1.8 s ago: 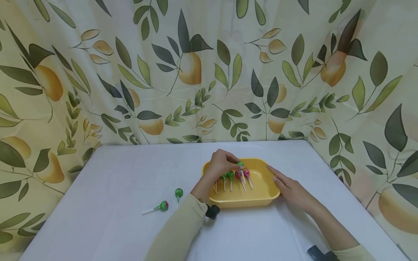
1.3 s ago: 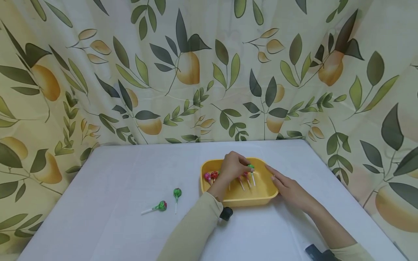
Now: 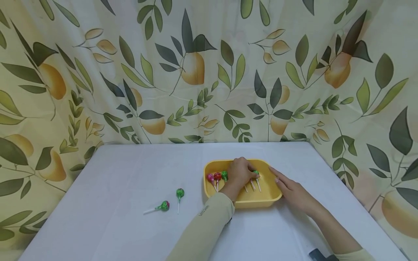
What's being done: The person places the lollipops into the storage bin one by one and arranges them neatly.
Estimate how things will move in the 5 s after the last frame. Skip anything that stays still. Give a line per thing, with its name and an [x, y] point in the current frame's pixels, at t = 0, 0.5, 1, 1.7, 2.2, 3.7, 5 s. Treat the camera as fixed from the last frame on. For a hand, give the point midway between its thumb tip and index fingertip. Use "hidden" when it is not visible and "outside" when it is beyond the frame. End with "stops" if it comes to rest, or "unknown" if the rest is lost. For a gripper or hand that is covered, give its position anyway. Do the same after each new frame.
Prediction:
left hand: [265, 173] [265, 173] [266, 169] [262, 163] [238, 165] [175, 206] [173, 202]

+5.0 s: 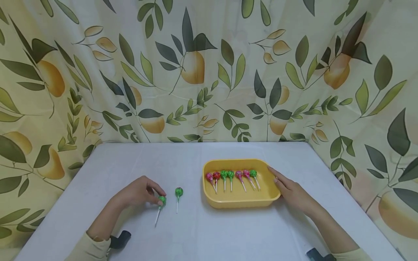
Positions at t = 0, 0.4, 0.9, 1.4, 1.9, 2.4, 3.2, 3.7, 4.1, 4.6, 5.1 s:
green lollipop with red top: [162, 202] [167, 192] [188, 178] [208, 174] [219, 176] [222, 182] [221, 187] stops
left hand: [171, 201] [177, 190] [198, 176] [217, 172] [228, 174] [231, 180] [232, 186] [232, 186] [231, 184] [230, 180] [214, 177]

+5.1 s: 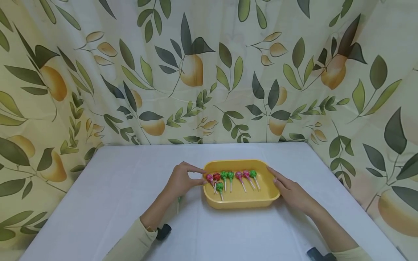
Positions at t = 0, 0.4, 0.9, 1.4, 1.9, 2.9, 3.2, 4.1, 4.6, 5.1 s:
green lollipop: [179, 199] [179, 199] [179, 199] [179, 194] [180, 194] [188, 175] [198, 171] [227, 175] [236, 181] hidden
left hand: [214, 177] [195, 179] [182, 184] [187, 190] [189, 193] [196, 173] [206, 170] [235, 173] [244, 180] unknown

